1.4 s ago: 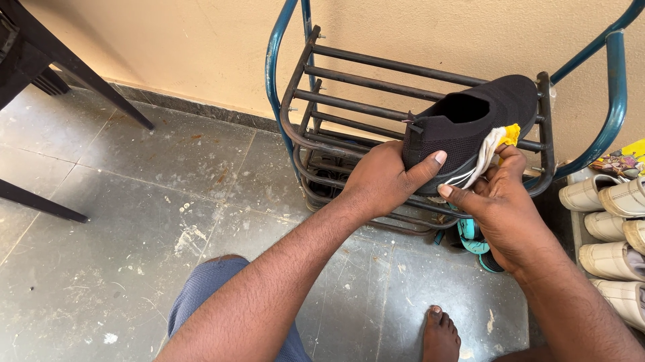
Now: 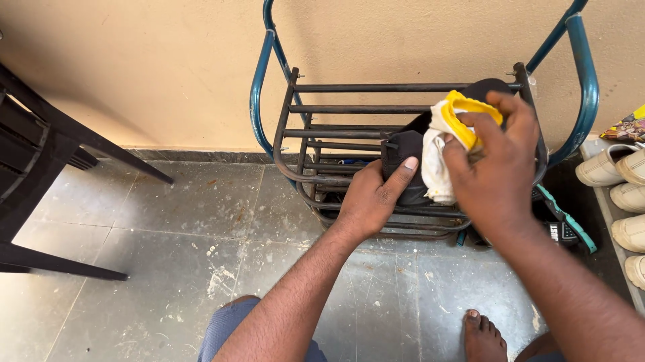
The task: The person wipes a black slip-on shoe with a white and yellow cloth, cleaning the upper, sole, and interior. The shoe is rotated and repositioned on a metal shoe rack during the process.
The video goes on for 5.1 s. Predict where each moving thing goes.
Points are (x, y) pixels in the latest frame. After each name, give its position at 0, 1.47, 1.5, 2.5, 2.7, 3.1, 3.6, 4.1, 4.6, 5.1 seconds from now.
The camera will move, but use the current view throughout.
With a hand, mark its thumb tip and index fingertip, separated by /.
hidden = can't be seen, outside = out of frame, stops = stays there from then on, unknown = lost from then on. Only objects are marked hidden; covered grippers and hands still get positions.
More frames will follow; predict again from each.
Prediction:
black slip-on shoe: (428, 141) (433, 141) (434, 141) (463, 121) (449, 125) (454, 121) (456, 139) (452, 146) (458, 153) (468, 143)
white and yellow cloth: (448, 141) (502, 89) (502, 89) (413, 146) (438, 134) (434, 158) (514, 108) (486, 124) (527, 97) (429, 151)
left hand: (414, 161)/(403, 179) (391, 154)/(394, 188) (392, 154)/(397, 187) (390, 159)/(396, 178) (395, 154)/(389, 166) (400, 148)/(403, 164) (428, 159)/(416, 163) (443, 222)/(406, 168) (379, 200)/(415, 147) (380, 194)/(415, 155)
right hand: (450, 144)/(463, 120) (502, 98)/(515, 81) (507, 96)/(521, 79) (427, 177)/(429, 152) (456, 164)/(463, 134) (448, 178)/(453, 155) (515, 114)/(534, 97) (488, 130)/(493, 118) (525, 96)/(525, 88) (440, 179)/(440, 148)

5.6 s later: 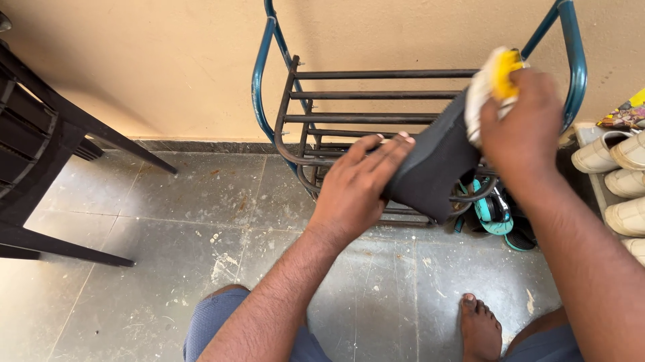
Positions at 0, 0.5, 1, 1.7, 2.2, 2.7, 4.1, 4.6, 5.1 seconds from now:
black slip-on shoe: (443, 156) (418, 126) (491, 195) (452, 329) (426, 205) (420, 167) (457, 211) (457, 211) hidden
white and yellow cloth: (492, 85) (436, 195) (494, 256) (513, 325) (447, 254) (447, 234) outside (629, 263) (413, 205)
left hand: (373, 184)/(409, 141) (410, 187)/(372, 134) (447, 248)/(427, 191) (377, 239)/(382, 161) (394, 254)/(393, 156) (392, 252)/(385, 158) (386, 242)/(373, 149) (397, 208)/(381, 145) (389, 163)/(380, 135)
right hand: (493, 104)/(509, 82) (435, 199)/(449, 173) (489, 204)/(465, 197) (490, 286)/(486, 287) (464, 226)/(473, 223) (461, 204)/(466, 209) outside unknown

